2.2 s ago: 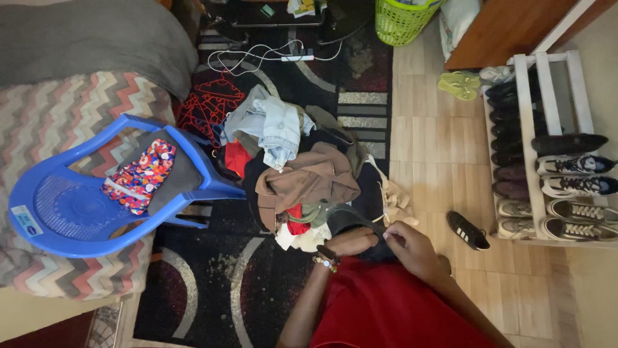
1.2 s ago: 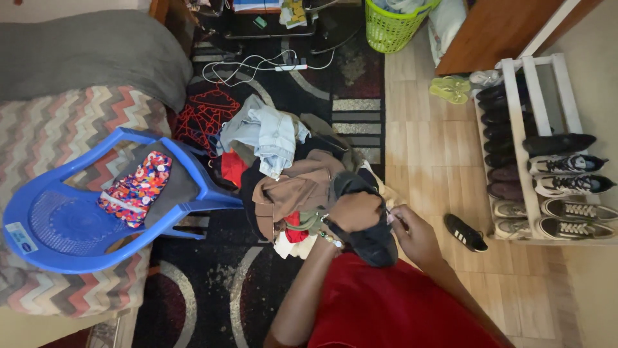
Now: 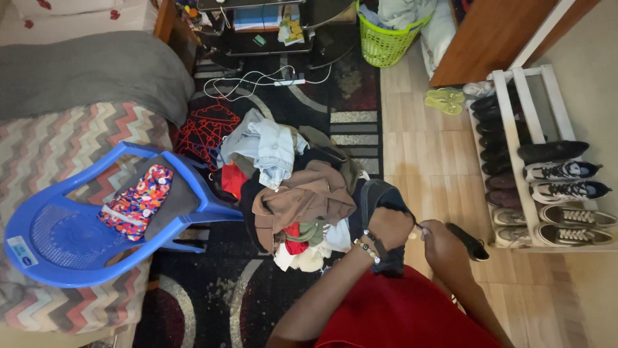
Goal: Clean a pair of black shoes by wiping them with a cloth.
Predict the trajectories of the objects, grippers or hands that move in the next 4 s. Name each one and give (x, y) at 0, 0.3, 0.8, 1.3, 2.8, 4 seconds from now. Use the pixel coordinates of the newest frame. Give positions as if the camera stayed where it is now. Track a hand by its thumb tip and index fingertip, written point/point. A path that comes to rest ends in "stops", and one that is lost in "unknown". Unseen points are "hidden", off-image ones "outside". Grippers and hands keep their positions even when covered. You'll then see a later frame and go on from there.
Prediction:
plain black shoe: (384, 224) (388, 226) (401, 221) (406, 223) (411, 224) (386, 228)
left hand: (403, 228)/(400, 226) (405, 226)/(403, 226) (424, 232)/(421, 231) (427, 249)/(425, 246) (415, 264)/(413, 245) (405, 240)/(398, 237)
right hand: (424, 232)/(423, 225) (421, 236)/(422, 236) (431, 222)/(435, 219) (430, 222)/(436, 223) (398, 226)/(412, 236) (412, 238)/(413, 234)

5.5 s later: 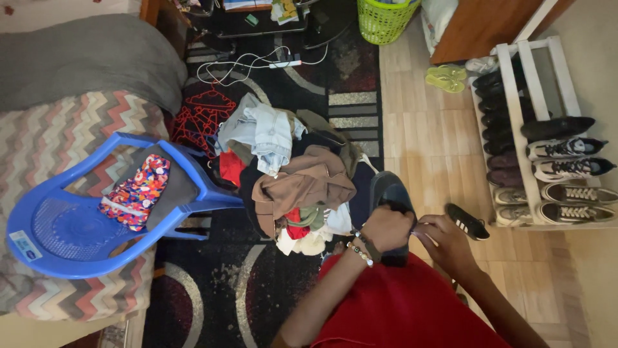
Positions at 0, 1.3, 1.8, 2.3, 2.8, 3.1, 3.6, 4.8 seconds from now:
plain black shoe: (391, 217) (389, 217) (390, 217) (394, 217) (396, 216) (396, 214) (402, 212) (393, 212)
left hand: (405, 229)/(403, 224) (411, 232)/(403, 230) (410, 230)/(405, 227) (412, 235)/(407, 233) (411, 240)/(406, 240) (412, 242)/(410, 240) (414, 247)/(415, 244) (404, 238)/(403, 235)
right hand: (417, 235)/(417, 230) (415, 222)/(423, 216) (413, 224)/(419, 216) (419, 221)/(423, 215) (424, 223)/(417, 217) (421, 221)/(418, 216) (421, 221)/(423, 219) (405, 242)/(402, 208)

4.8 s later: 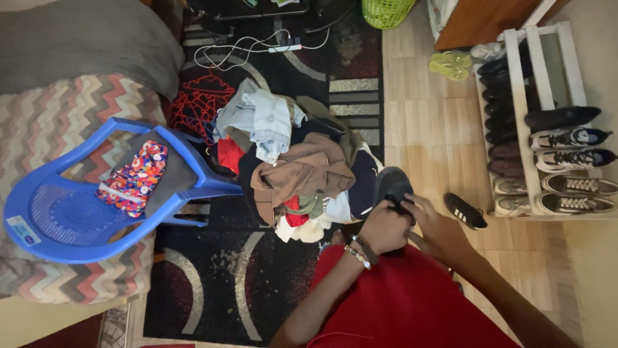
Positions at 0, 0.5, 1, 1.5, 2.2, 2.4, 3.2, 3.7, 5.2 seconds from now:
plain black shoe: (394, 206) (395, 208) (394, 209) (395, 210) (407, 202) (409, 196) (394, 205) (387, 207) (380, 212)
left hand: (405, 232)/(403, 229) (407, 231)/(404, 228) (406, 231)/(401, 228) (407, 234)/(403, 231) (401, 209)/(398, 188) (407, 215)/(392, 186) (373, 184)/(366, 177) (387, 192)/(387, 188) (377, 220)/(373, 218)
right hand: (406, 236)/(403, 202) (409, 235)/(413, 222) (411, 236)/(413, 214) (409, 238)/(409, 220) (413, 221)/(420, 207) (416, 210)/(425, 198) (399, 221)/(406, 202) (389, 226)/(392, 206) (384, 235)/(392, 214)

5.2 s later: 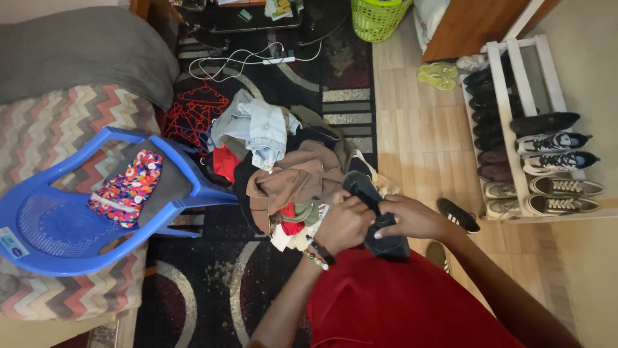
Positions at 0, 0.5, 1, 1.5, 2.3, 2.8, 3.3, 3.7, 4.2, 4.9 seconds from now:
plain black shoe: (375, 216) (383, 216) (387, 218) (389, 218) (420, 209) (484, 209) outside outside outside outside
left hand: (372, 223)/(368, 222) (382, 228)/(371, 227) (386, 230)/(372, 223) (384, 234)/(378, 229) (419, 244)/(412, 240) (443, 260)/(430, 258) (514, 243)/(505, 235) (571, 231)/(576, 196) (529, 169)/(511, 157) (546, 155)/(537, 142)
right hand: (379, 238)/(387, 218) (380, 240)/(383, 223) (383, 240)/(386, 224) (383, 242)/(390, 227) (412, 211)/(423, 190) (445, 215)/(446, 211) (508, 226)/(508, 220) (576, 215)/(595, 208) (576, 171)/(589, 168) (582, 163)/(593, 162)

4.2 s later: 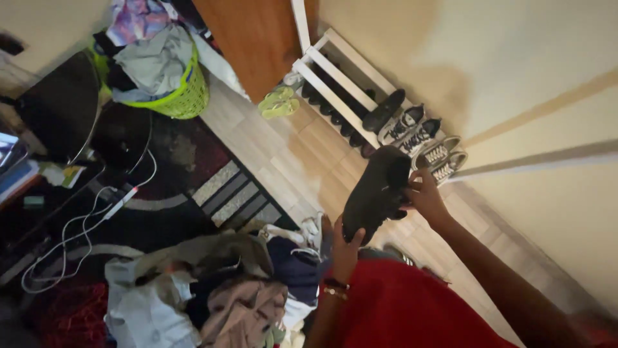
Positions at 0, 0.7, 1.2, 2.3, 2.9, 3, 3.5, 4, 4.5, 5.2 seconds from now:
plain black shoe: (376, 193) (394, 88) (398, 55) (402, 62) (390, 80) stops
left hand: (364, 230)/(348, 214) (381, 159)/(369, 145) (380, 123)/(377, 109) (383, 129)/(372, 115) (349, 199)/(350, 191) (351, 206)/(353, 205) (359, 255)/(352, 241) (357, 283)/(356, 275) (347, 332)/(348, 326) (365, 320)/(367, 311)
right hand: (404, 192)/(411, 181) (411, 148)/(419, 138) (409, 106)/(416, 98) (408, 110)/(414, 105) (368, 177)/(380, 161) (361, 200)/(364, 186) (333, 259)/(338, 247) (332, 288)/(336, 288) (322, 321)/(325, 320) (363, 316)/(376, 298)

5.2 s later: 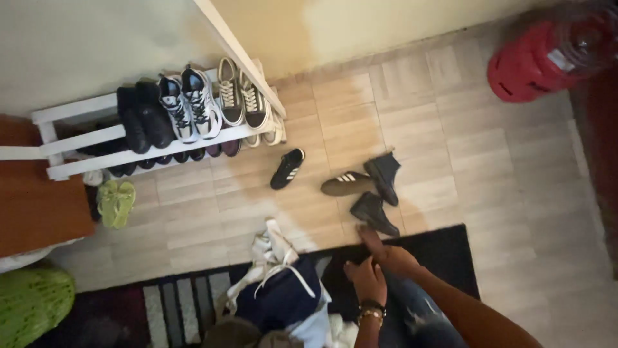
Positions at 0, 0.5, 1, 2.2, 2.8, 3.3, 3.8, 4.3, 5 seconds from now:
black sneaker with white stripes: (347, 184) (347, 184) (343, 205) (271, 245) (244, 315) outside outside outside outside
left hand: (377, 263)/(372, 255) (364, 207)/(360, 207) (347, 212)/(340, 217) (280, 231)/(265, 250) (240, 304)/(229, 313) outside outside outside outside
right hand: (377, 260)/(368, 236) (363, 206)/(366, 198) (350, 205)/(356, 202) (303, 243)/(282, 241) (251, 308)/(236, 308) (231, 344)/(212, 344) outside outside outside

